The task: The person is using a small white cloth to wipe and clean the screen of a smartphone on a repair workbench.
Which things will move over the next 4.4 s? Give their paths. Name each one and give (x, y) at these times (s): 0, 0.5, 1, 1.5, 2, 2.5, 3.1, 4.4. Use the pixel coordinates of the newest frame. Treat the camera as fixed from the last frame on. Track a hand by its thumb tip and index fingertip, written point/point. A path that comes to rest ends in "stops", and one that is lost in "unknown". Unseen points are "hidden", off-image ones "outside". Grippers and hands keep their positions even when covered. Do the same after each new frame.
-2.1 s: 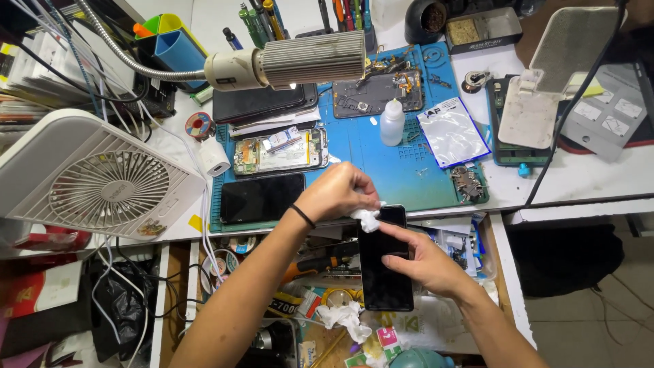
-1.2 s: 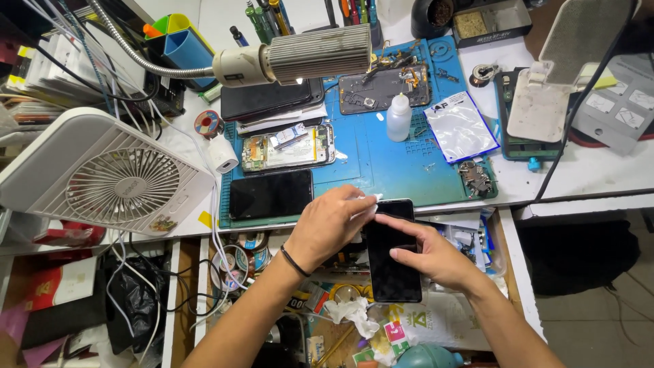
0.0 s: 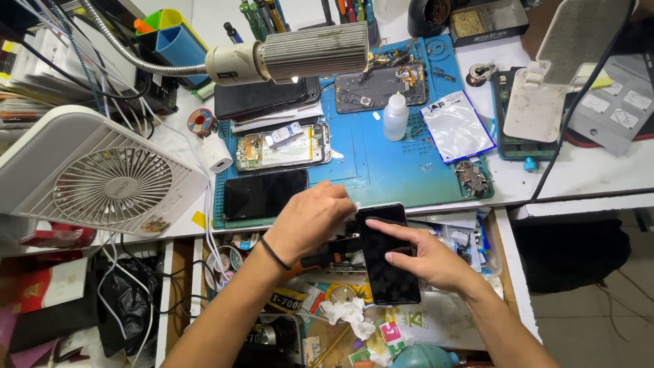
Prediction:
small white cloth: (353, 209) (351, 206) (345, 201) (348, 208) (347, 204) (394, 199) (403, 199) (404, 198)
left hand: (345, 210)/(345, 217) (341, 211)/(348, 207) (338, 203)/(341, 209) (337, 210)/(340, 215) (337, 205)/(340, 210) (381, 200)/(384, 202) (394, 212)/(389, 204) (392, 208)/(393, 203)

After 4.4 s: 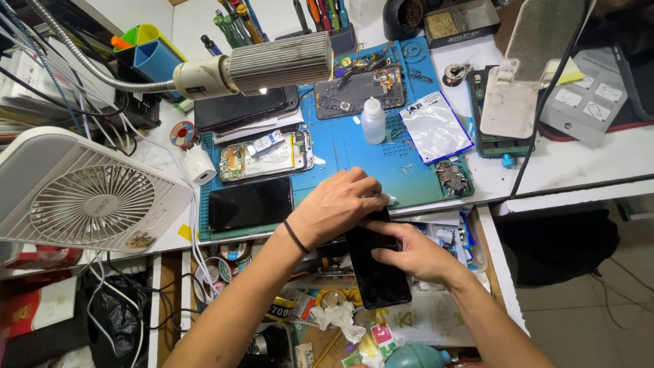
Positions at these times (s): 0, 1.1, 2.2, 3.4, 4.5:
black smartphone: (378, 258) (376, 255) (375, 255) (357, 276) (365, 257)
small white cloth: (387, 199) (373, 201) (360, 209) (307, 222) (359, 204)
left hand: (375, 210)/(377, 205) (365, 205)/(362, 209) (353, 214)/(355, 214) (291, 231)/(303, 221) (343, 208)/(358, 203)
right hand: (373, 255)/(357, 225) (372, 255)/(354, 223) (371, 257)/(352, 228) (362, 285)/(337, 261) (364, 258)/(348, 227)

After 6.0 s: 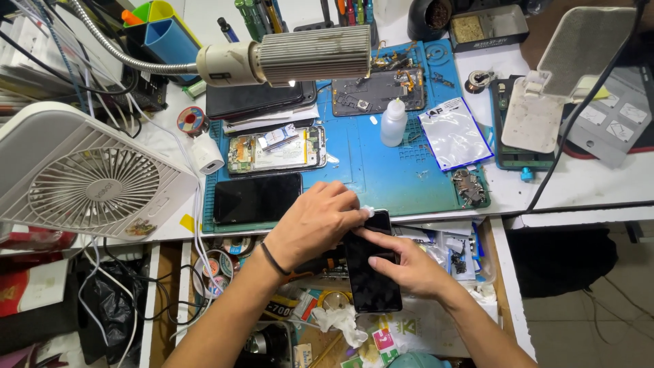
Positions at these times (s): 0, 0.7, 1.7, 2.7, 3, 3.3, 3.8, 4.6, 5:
black smartphone: (372, 262) (372, 261) (362, 303) (359, 307) (360, 310) (359, 310) (363, 311) stops
small white cloth: (367, 213) (371, 212) (339, 202) stops
left hand: (361, 220)/(359, 220) (357, 213)/(371, 210) (355, 259)/(364, 241) (361, 277)/(369, 270) (363, 278)/(369, 274) (365, 278)/(367, 277) (335, 285)/(364, 240) (330, 282)/(361, 250) (340, 272)/(364, 248)
right hand: (370, 262)/(357, 233) (372, 259)/(355, 229) (367, 310)/(344, 293) (364, 317)/(349, 313) (365, 320)/(354, 318) (367, 321)/(353, 318) (371, 319)/(347, 298) (374, 321)/(352, 297) (371, 319)/(347, 293)

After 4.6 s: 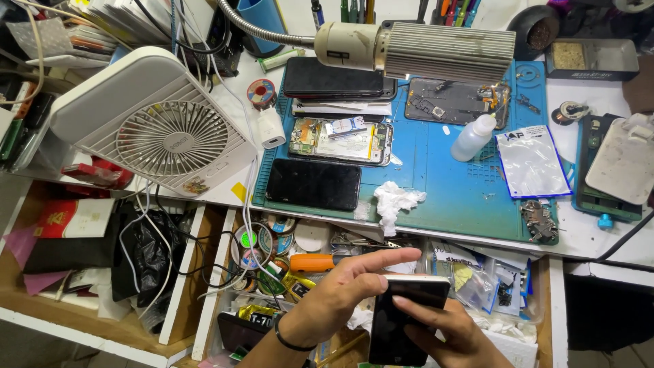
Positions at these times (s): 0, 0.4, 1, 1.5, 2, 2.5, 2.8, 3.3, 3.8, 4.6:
black smartphone: (407, 320) (408, 317) (409, 317) (409, 316) (408, 324) (411, 318) (415, 310) (419, 308) (416, 327) (408, 329)
left hand: (387, 281)/(417, 255) (396, 273)/(418, 254) (394, 273)/(410, 239) (382, 238)/(412, 230) (404, 265)/(404, 220) (404, 328)/(400, 245) (443, 333)/(425, 241) (506, 359)/(521, 282) (423, 271)/(431, 261) (434, 278)/(421, 281)
right hand: (408, 329)/(394, 300) (406, 326)/(389, 295) (410, 323)/(392, 291) (409, 322)/(390, 289) (406, 327)/(386, 294) (410, 319)/(392, 283) (415, 312)/(399, 268) (420, 309)/(418, 303) (411, 328)/(388, 299) (405, 330)/(378, 304)

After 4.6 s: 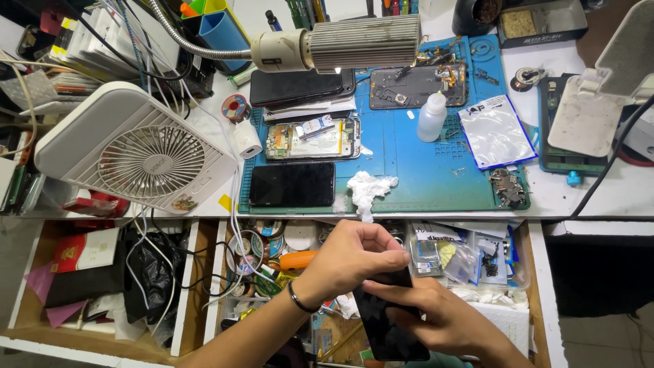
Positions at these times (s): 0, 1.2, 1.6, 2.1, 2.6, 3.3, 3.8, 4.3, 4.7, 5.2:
black smartphone: (390, 310) (388, 314) (389, 325) (419, 282) (494, 223) (459, 226) (456, 234) stops
small white cloth: (369, 190) (369, 190) (369, 190) (369, 190) (369, 190) (384, 186) (376, 191) stops
left hand: (409, 258)/(398, 262) (397, 268)/(396, 272) (412, 275)/(390, 275) (341, 224)/(344, 235) (363, 228)/(362, 199) (368, 196)/(368, 188) (61, 197)/(66, 192) (84, 184)/(85, 192) (84, 198)/(87, 201) (69, 218)/(97, 220)
right hand: (390, 312)/(360, 290) (390, 321)/(358, 306) (388, 325)/(354, 307) (425, 284)/(410, 246) (501, 226)/(527, 176) (466, 227)/(476, 182) (463, 232)/(468, 186) stops

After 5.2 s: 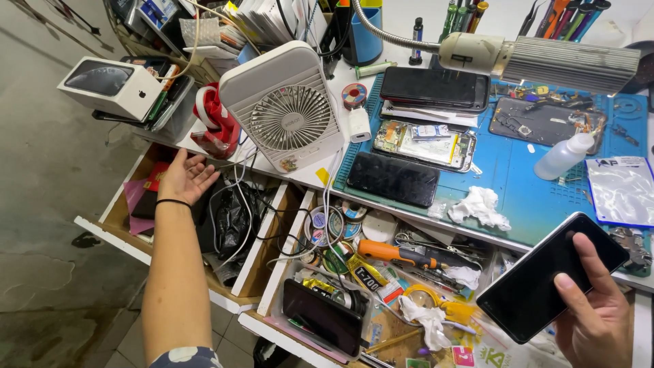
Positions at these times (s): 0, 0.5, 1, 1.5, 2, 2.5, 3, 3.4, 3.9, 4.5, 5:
black smartphone: (552, 278) (552, 279) (546, 278) (492, 296) (486, 313) (486, 317) (485, 317) (484, 318) (479, 324) stops
strip of clear tape: hidden hidden hidden hidden (483, 254) (487, 259) (490, 260) (487, 262) (491, 267) (471, 269) (474, 272)
left hand: (183, 147)/(200, 157) (201, 136)/(194, 136) (206, 142)/(202, 130) (290, 203)/(266, 165) (476, 256)/(463, 207) (480, 267)/(471, 215) (481, 271)/(468, 217) (477, 267)/(463, 215) (462, 280)/(473, 230) (480, 261)/(453, 270) (468, 283)/(455, 274)
right hand: (561, 280)/(579, 236) (559, 280)/(576, 237) (554, 280)/(570, 238) (492, 302)/(489, 264) (483, 316)/(471, 279) (484, 320)/(471, 283) (482, 321)/(470, 284) (481, 321)/(469, 285) (480, 329)/(462, 295) (478, 329)/(455, 298) (477, 328)/(456, 296)

